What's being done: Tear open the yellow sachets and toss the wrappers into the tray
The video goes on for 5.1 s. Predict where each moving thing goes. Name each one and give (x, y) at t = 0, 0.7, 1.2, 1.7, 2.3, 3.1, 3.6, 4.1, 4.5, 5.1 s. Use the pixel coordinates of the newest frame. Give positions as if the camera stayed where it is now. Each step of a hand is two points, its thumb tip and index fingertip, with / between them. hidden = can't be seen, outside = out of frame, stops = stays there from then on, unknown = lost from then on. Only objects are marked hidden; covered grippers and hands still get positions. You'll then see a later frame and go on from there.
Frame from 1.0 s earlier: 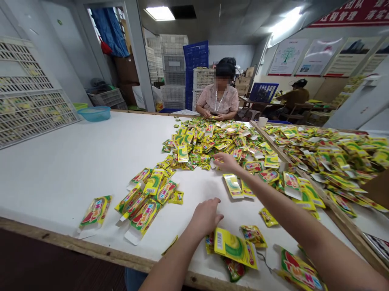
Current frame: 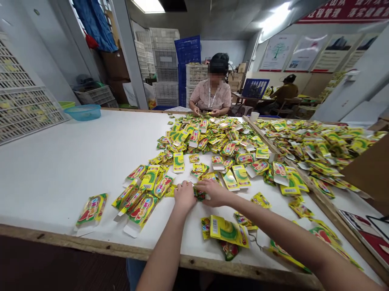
yellow-green printed carton: (163, 187) (163, 187) (163, 187) (164, 188) (211, 188) (218, 199) (218, 201) (304, 138) hidden hidden
bunch of small yellow sachets: (199, 193) (216, 191) (219, 204) (228, 196) (240, 183) (223, 191) hidden hidden hidden hidden
bunch of small yellow sachets: hidden hidden hidden hidden hidden hidden hidden (208, 197) (210, 190) (211, 189)
left hand: (194, 199)/(191, 186) (204, 184)/(201, 190) (212, 197)/(211, 205) (172, 186)/(164, 184) (209, 194)/(204, 177) (219, 204)/(213, 187) (219, 205)/(214, 185) (188, 180)/(183, 174) (201, 195)/(198, 187) (204, 186)/(199, 189)
right hand: (205, 200)/(195, 188) (226, 193)/(224, 195) (223, 199)/(216, 202) (225, 198)/(222, 195) (240, 188)/(241, 185) (226, 192)/(231, 195) (218, 198)/(218, 203) (307, 137)/(327, 130) (216, 183)/(211, 183) (214, 190)/(213, 189)

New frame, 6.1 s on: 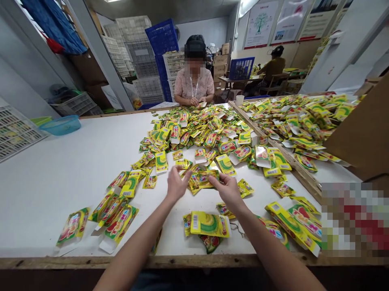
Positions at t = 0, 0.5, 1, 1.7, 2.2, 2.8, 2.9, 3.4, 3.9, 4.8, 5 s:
yellow-green printed carton: (183, 165) (176, 160) (185, 180) (193, 191) (197, 195) (197, 195) (198, 195) (222, 189) hidden hidden hidden
bunch of small yellow sachets: (205, 178) (208, 180) (196, 185) (204, 185) hidden hidden hidden hidden hidden hidden hidden
bunch of small yellow sachets: hidden hidden hidden hidden (193, 175) (193, 175) (193, 175) (193, 175) (196, 179) (194, 179) (193, 184)
left hand: (190, 172)/(183, 171) (172, 162)/(184, 159) (189, 175)/(188, 175) (189, 201)/(189, 184) (191, 205)/(195, 186) (195, 203)/(196, 184) (197, 202)/(198, 183) (197, 191)/(197, 187) (188, 187)/(189, 178) (188, 181)/(189, 178) (189, 181)/(189, 182)
right hand: (207, 177)/(207, 177) (204, 181)/(203, 179) (195, 196)/(188, 194) (206, 184)/(204, 182) (201, 189)/(206, 193) (193, 197)/(194, 202) (192, 198)/(194, 201) (219, 176)/(221, 166) (204, 170)/(202, 171) (206, 180)/(204, 168) (201, 185)/(200, 180)

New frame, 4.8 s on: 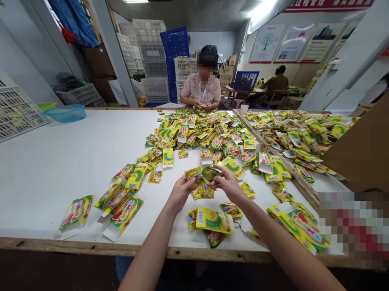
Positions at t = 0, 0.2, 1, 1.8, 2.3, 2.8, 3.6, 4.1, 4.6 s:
yellow-green printed carton: (168, 158) (168, 158) (168, 158) (174, 160) (185, 164) (201, 190) stops
bunch of small yellow sachets: (204, 175) (203, 179) (208, 185) (221, 173) (234, 165) (215, 184) hidden hidden hidden
left hand: (197, 177)/(197, 175) (199, 177)/(198, 178) (203, 181)/(200, 185) (179, 164)/(177, 161) (187, 172)/(181, 161) (197, 197)/(197, 184) (204, 202)/(202, 184) (199, 199)/(198, 183) (199, 198)/(198, 183)
right hand: (213, 178)/(211, 167) (209, 182)/(208, 177) (207, 182)/(205, 181) (218, 174)/(217, 175) (231, 168)/(231, 166) (213, 189)/(209, 185) (207, 184)/(212, 176) (196, 196)/(198, 193) (198, 195)/(196, 199)

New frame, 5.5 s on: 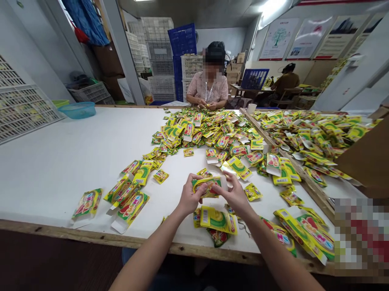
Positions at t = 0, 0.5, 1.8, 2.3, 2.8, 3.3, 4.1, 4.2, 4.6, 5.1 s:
yellow-green printed carton: (207, 187) (311, 134) hidden hidden hidden hidden hidden hidden hidden hidden
yellow-green printed carton: hidden hidden hidden (227, 178) (227, 178) (227, 178) (227, 178) (227, 178) (227, 178) (230, 167)
bunch of small yellow sachets: hidden hidden (186, 152) (194, 169) (198, 171) (217, 180) (216, 187) (215, 184) (215, 184) (259, 165)
left hand: (207, 184)/(203, 182) (177, 170)/(174, 164) (179, 152)/(176, 148) (187, 180)/(186, 169) (190, 180)/(190, 173) (215, 173)/(213, 175) (217, 180)/(209, 181) (213, 177)/(204, 178) (213, 180)/(206, 185) (226, 183)/(238, 182)
right hand: (212, 187)/(217, 176) (293, 128)/(294, 129) (192, 152)/(193, 146) (207, 165)/(203, 158) (207, 172)/(207, 167) (232, 182)/(223, 186) (223, 196)/(217, 186) (221, 191)/(218, 185) (218, 191)/(216, 183) (257, 165)/(257, 163)

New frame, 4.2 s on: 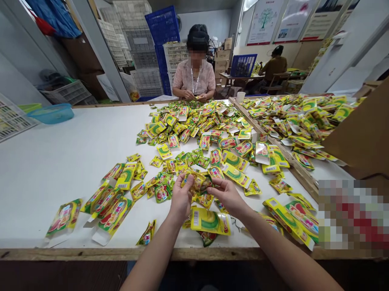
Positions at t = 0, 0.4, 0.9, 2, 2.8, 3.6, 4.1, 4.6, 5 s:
yellow-green printed carton: (216, 173) (216, 173) (217, 161) (208, 186) (204, 177) (298, 106) hidden hidden hidden
bunch of small yellow sachets: (199, 183) (199, 183) (245, 157) (219, 179) hidden hidden hidden hidden hidden
bunch of small yellow-green sachets: hidden hidden hidden hidden hidden (177, 169) (177, 172) (192, 185) (191, 186)
left hand: (195, 176)/(188, 177) (197, 178)/(192, 184) (214, 178)/(227, 176) (203, 190)/(201, 179) (207, 187)/(196, 171) (173, 177)/(166, 172) (165, 178)/(165, 174) (190, 173)/(191, 179) (189, 173)/(188, 178)
right hand: (205, 190)/(203, 183) (201, 191)/(201, 181) (243, 157)/(244, 155) (210, 185)/(215, 174) (209, 181)/(206, 181) (284, 121)/(292, 118) (184, 181)/(185, 171) (201, 185)/(197, 183) (193, 193)/(191, 183)

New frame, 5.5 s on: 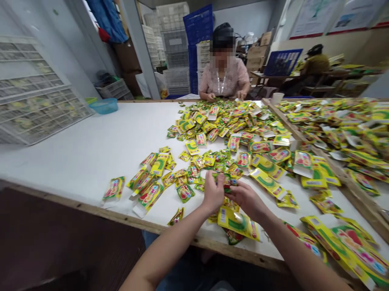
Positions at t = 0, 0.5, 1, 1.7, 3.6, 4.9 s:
yellow-green printed carton: (159, 165) (151, 167) (228, 187) (226, 189) hidden hidden
yellow-green printed carton: (145, 184) (145, 184) (145, 184) (145, 184) (145, 184) (226, 188)
bunch of small yellow-green sachets: (224, 181) (240, 182) (258, 173) (233, 178) hidden hidden
bunch of small yellow-green sachets: hidden hidden hidden (214, 160) (207, 172) (259, 170)
left hand: (222, 174)/(221, 178) (165, 163)/(160, 158) (234, 198)/(225, 181) (226, 196)/(221, 182) (200, 165)/(202, 167) (227, 197)/(220, 185)
right hand: (227, 185)/(224, 184) (238, 175)/(235, 174) (257, 171)/(255, 168) (228, 177)/(227, 175) (214, 167)/(212, 170) (257, 174)/(253, 173)

